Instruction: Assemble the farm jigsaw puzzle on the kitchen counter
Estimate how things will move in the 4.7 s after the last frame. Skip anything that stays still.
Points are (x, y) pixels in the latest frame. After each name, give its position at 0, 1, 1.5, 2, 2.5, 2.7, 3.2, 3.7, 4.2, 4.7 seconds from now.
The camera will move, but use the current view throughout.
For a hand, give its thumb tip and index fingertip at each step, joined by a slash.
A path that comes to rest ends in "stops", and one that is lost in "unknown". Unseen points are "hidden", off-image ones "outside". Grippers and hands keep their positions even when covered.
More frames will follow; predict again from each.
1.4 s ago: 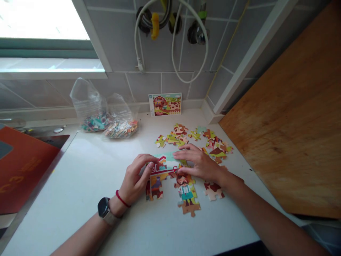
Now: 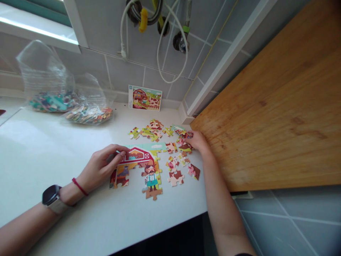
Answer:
red barn door puzzle piece: (188, 135) (187, 134) (182, 129) (136, 167) (137, 168) (137, 168) (139, 167) stops
left hand: (126, 153)/(129, 153) (126, 153)/(129, 154) (126, 153)/(129, 154) (125, 153)/(130, 153) (125, 154)/(129, 154) (126, 154)/(130, 154) (128, 157)/(133, 155) (135, 166)/(136, 155) (132, 164)/(137, 157) (139, 190)/(142, 161)
right hand: (184, 139)/(186, 133) (184, 136)/(186, 131) (186, 125)/(186, 124) (133, 168)/(129, 170) (132, 176)/(128, 170) (132, 175)/(126, 166) (135, 173)/(133, 152) (139, 167)/(137, 148) (138, 168)/(134, 153) (141, 184)/(133, 153)

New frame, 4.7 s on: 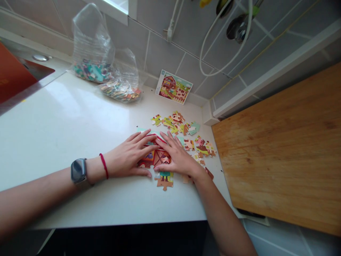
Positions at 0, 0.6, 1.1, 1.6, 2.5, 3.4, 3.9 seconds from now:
left hand: (152, 176)/(160, 150) (149, 165)/(157, 151) (147, 168)/(156, 150) (149, 165)/(157, 150) (150, 163)/(159, 142) (170, 135)/(166, 129) (155, 127)/(155, 125)
right hand: (154, 171)/(153, 139) (154, 169)/(152, 139) (156, 159)/(155, 138) (205, 124)/(200, 123) (216, 124)/(211, 124) (213, 124)/(208, 124) (195, 128)/(190, 128)

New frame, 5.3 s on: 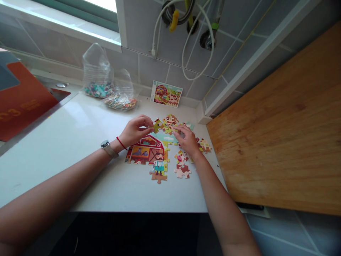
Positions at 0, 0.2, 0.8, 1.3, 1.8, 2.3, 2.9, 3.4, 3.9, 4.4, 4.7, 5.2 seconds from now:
yellow-green puzzle piece: (156, 127) (162, 135) (166, 133) (165, 134) (167, 135) (182, 125) (193, 123) (186, 128) (190, 125) (192, 130) (191, 130) (189, 130)
left hand: (154, 129)/(151, 128) (159, 136)/(155, 132) (159, 137)/(159, 134) (159, 136)/(159, 135) (159, 139)/(160, 137) (160, 154)/(164, 139) (159, 159)/(165, 141) (160, 155)/(161, 144) (160, 154)/(161, 144) stops
right hand: (174, 131)/(171, 128) (167, 136)/(166, 136) (168, 136)/(173, 142) (168, 136)/(173, 143) (171, 134)/(174, 138) (187, 124)/(190, 128) (198, 120)/(199, 126) (191, 125)/(190, 123) (197, 123)/(195, 121) (198, 127)/(202, 121) (183, 131)/(186, 125) (184, 131)/(185, 125)

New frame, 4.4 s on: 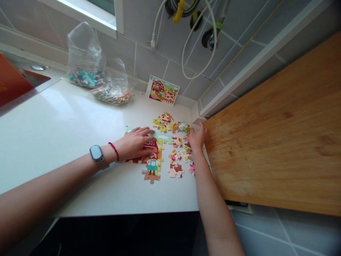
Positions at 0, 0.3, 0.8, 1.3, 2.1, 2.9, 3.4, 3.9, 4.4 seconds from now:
cloud and tractor puzzle piece: (182, 127) (181, 127) (181, 127) (175, 123) (142, 119) (134, 115) (140, 123) (157, 121) (168, 124)
yellow-green puzzle piece: (187, 129) (186, 129) (184, 129) (181, 129) (159, 141) (149, 142) (151, 139) (155, 140) (164, 137)
left hand: (153, 152)/(156, 142) (153, 152)/(155, 143) (154, 150)/(155, 143) (156, 137)/(158, 132) (149, 121)/(141, 120) (150, 122)/(147, 121) (156, 129)/(153, 129) (157, 128)/(154, 129) (149, 126)/(153, 124)
right hand: (193, 127)/(198, 121) (178, 130)/(182, 124) (179, 130)/(180, 124) (175, 129)/(176, 120) (154, 146)/(158, 134) (152, 137)/(153, 135) (154, 135)/(158, 136) (158, 134)/(158, 139) (163, 131)/(161, 134)

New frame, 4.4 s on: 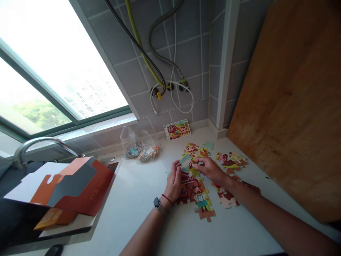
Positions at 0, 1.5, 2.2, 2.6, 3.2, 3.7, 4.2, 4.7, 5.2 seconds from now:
assembled barn and farmer puzzle section: (188, 185) (169, 203) (167, 200) stops
cloud and tractor puzzle piece: (185, 163) (201, 173) (200, 174) (199, 175) (198, 173) (201, 176) (210, 181) stops
left hand: (179, 166)/(181, 162) (183, 183)/(184, 173) (176, 165)/(184, 168) (168, 161)/(179, 165) (168, 161)/(180, 166) (169, 161)/(180, 168) (168, 161)/(180, 167) (168, 161)/(179, 164) (169, 161)/(180, 168)
right hand: (190, 165)/(192, 168) (201, 173)/(205, 177) (205, 172)/(206, 165) (199, 179)/(194, 174) (200, 180)/(197, 180) (201, 192)/(198, 180) (211, 198)/(207, 186) (208, 151)/(208, 146) (208, 145)/(210, 140)

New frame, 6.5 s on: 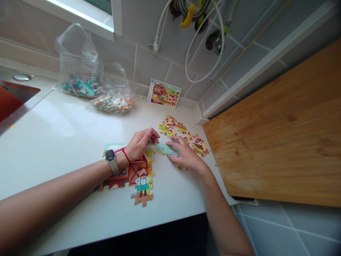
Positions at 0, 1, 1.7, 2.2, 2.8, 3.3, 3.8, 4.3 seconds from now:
cloud and tractor puzzle piece: (180, 161) (180, 161) (180, 161) (182, 158) (180, 153) stops
left hand: (154, 127)/(159, 138) (160, 139)/(165, 144) (163, 143)/(165, 149) (165, 149)/(166, 152) stops
right hand: (170, 156)/(164, 144) (169, 155)/(167, 141) (171, 153)/(171, 138) (181, 158)/(183, 150) (178, 153)/(177, 144) (179, 152)/(172, 147) (176, 161)/(175, 142) (189, 133)/(185, 136)

